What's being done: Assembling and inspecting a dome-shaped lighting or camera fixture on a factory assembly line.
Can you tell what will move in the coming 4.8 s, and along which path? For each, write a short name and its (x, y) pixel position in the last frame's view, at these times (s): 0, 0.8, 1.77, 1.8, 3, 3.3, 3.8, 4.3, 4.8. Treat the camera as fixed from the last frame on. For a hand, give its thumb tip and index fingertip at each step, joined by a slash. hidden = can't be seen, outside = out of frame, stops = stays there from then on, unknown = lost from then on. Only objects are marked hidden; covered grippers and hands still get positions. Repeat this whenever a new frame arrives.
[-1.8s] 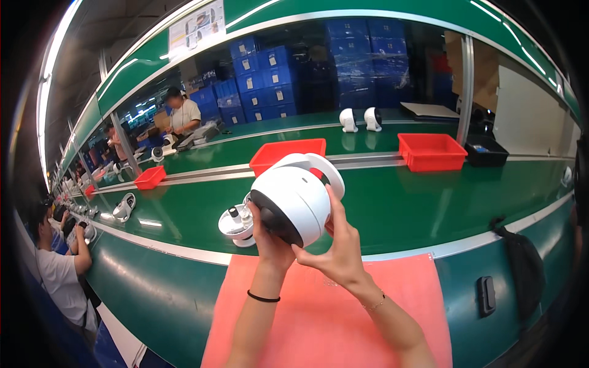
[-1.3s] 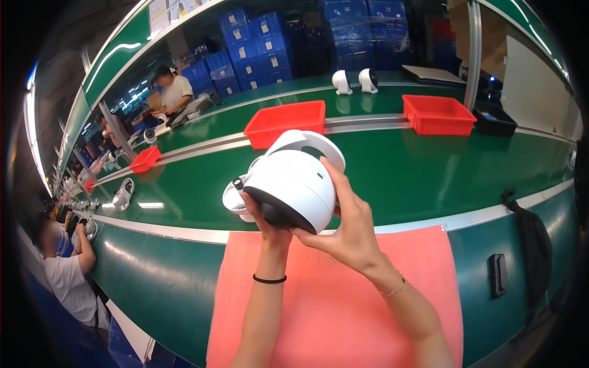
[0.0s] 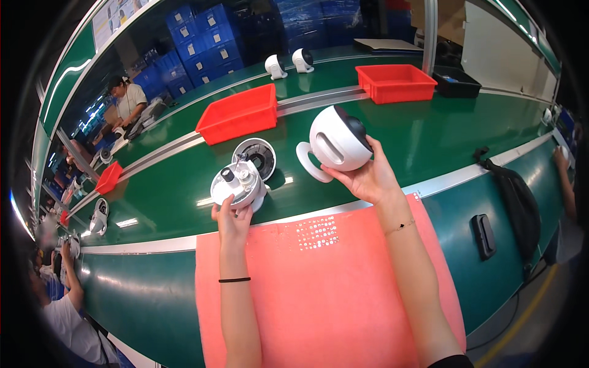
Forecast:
white dome camera with black face: (339, 140) (341, 142) (356, 162) stops
white dome camera with black face: (241, 182) (226, 170) (247, 171) (248, 171) (319, 334) (329, 333) (347, 335) (337, 340) (340, 343)
left hand: (229, 195)/(220, 200) (188, 188)/(208, 186) (186, 179)/(216, 177) (188, 178)/(219, 176) (345, 308)/(344, 307) (330, 265)/(334, 261) (320, 361)/(298, 299) outside outside
right hand: (365, 135)/(338, 142) (371, 133)/(339, 137) (365, 147)/(385, 136) (367, 146)/(391, 128) (367, 348)/(347, 298) (383, 345)/(360, 309) (368, 332)/(352, 302) outside/(362, 350) outside/(370, 357)

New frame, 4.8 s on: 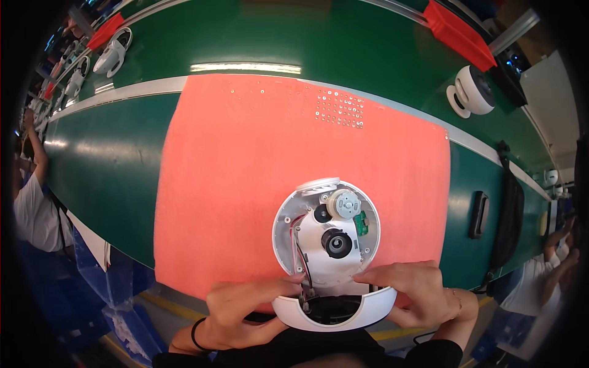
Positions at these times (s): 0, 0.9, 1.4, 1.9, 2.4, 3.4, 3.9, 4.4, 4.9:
white dome camera with black face: (329, 250) (322, 253) (311, 252) (303, 256) (297, 262) (298, 265) (296, 161) outside outside
left hand: (296, 313)/(290, 288) (282, 284)/(256, 230) (275, 277)/(242, 238) (270, 279)/(228, 242) (269, 281)/(224, 249) (272, 304)/(268, 219) (247, 223)/(244, 87) (128, 23)/outside outside
right hand: (371, 307)/(362, 281) (341, 316)/(358, 216) (351, 236)/(355, 225) (341, 232)/(359, 227) (312, 308)/(282, 284) (316, 300)/(330, 216) (307, 252)/(383, 53) unknown

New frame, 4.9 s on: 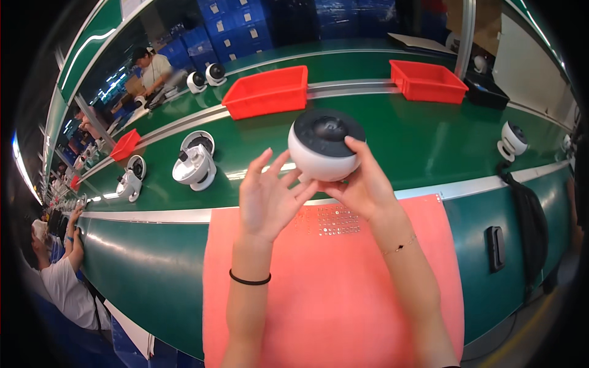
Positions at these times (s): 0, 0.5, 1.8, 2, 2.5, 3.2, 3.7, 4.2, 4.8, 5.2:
white dome camera with black face: (326, 145) (337, 155) (376, 153) stops
white dome camera with black face: (195, 163) (195, 163) (239, 145) (245, 157) (275, 258) (271, 342) (264, 346) (244, 344) (223, 343) (223, 345)
left hand: (265, 150)/(300, 148) (332, 185)/(317, 168) (180, 140)/(215, 138) (185, 143)/(221, 134) (264, 194)/(275, 202) (225, 350)/(233, 324) (236, 366)/(210, 345) (217, 359)/(200, 343) (201, 359)/(184, 342) (197, 355)/(209, 326)
right hand: (347, 138)/(331, 145) (346, 149)/(354, 155) (350, 171)/(324, 122) (362, 164)/(342, 155) (370, 319)/(387, 304) (285, 361)/(293, 323) (275, 332)/(296, 329) (250, 328)/(286, 325) outside/(209, 353) (218, 349)/(235, 314)

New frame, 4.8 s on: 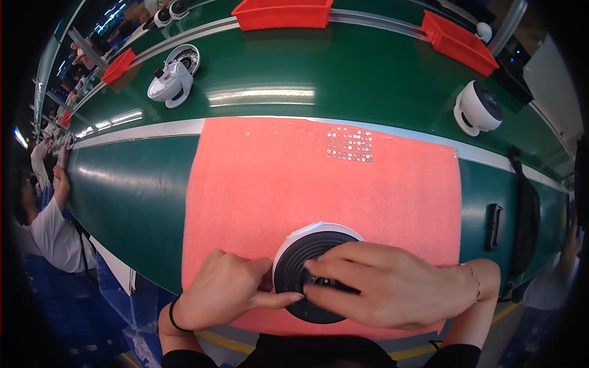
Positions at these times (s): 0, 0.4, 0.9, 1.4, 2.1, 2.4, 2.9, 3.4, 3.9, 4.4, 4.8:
white dome camera with black face: (319, 272) (310, 277) (332, 278) hidden (378, 23) (365, 39) (374, 63) (377, 69) (329, 55) (263, 56) (404, 75)
left hand: (297, 301)/(261, 283) (289, 297)/(282, 256) (315, 301)/(301, 209) (160, 91)/(229, 48) (241, 54)/(292, 41) (269, 58)/(306, 54) (318, 76)/(327, 74) (306, 62)/(314, 73) (236, 68)/(275, 50) (217, 73)/(280, 55) (283, 67)/(243, 71)
right hand: (349, 313)/(328, 289) (338, 280)/(333, 235) (327, 292)/(365, 211) (287, 169)/(345, 17) (305, 141)/(374, 41) (311, 120)/(367, 54) (352, 84)/(358, 81) (383, 75)/(362, 86) (318, 136)/(370, 67) (314, 146)/(355, 54) (427, 77)/(412, 77)

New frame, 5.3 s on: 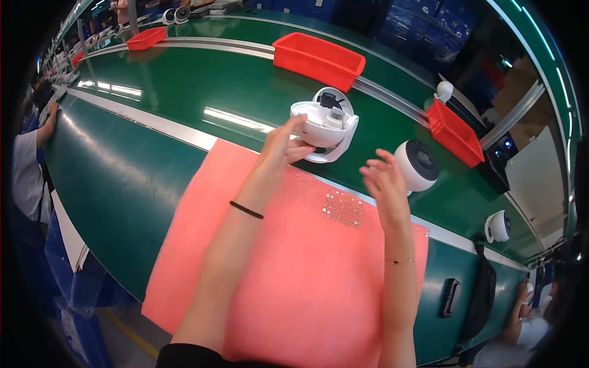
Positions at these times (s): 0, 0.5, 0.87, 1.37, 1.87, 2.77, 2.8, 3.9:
white dome camera with black face: (324, 127) (344, 147) (324, 218) (321, 318) (320, 315) (317, 312) stops
left hand: (302, 118)/(301, 128) (290, 97)/(312, 119) (326, 167)/(325, 180) (364, 266)/(344, 268) (298, 344)/(287, 286) (286, 338)/(275, 304) (290, 340)/(275, 304) (281, 327)/(246, 306)
right hand: (374, 166)/(382, 153) (414, 203)/(411, 210) (388, 295)/(410, 289) (352, 333)/(353, 312) (346, 330)/(348, 313) (347, 320)/(348, 313) (346, 318)/(348, 313) (324, 337)/(317, 311)

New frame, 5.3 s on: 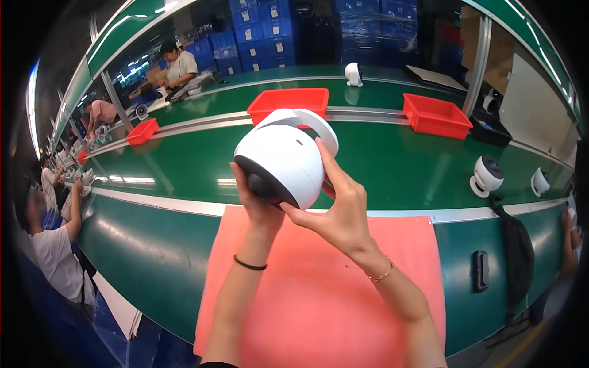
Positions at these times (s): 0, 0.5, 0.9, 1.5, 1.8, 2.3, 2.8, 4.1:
white dome camera with black face: (282, 162) (313, 168) (319, 165) (326, 173) (338, 175) stops
left hand: (227, 163)/(260, 144) (280, 158)/(307, 152) (299, 163)/(308, 163) (317, 172)/(297, 172) (250, 156)/(247, 160) (281, 169)/(279, 156) (340, 222)/(344, 212) (369, 222)/(365, 204)
right hand: (289, 205)/(321, 139) (305, 194)/(342, 151) (321, 190)/(339, 161) (339, 193)/(347, 181) (423, 165)/(422, 161) (427, 160)/(418, 148) (388, 221)/(379, 218) (387, 219)/(388, 214)

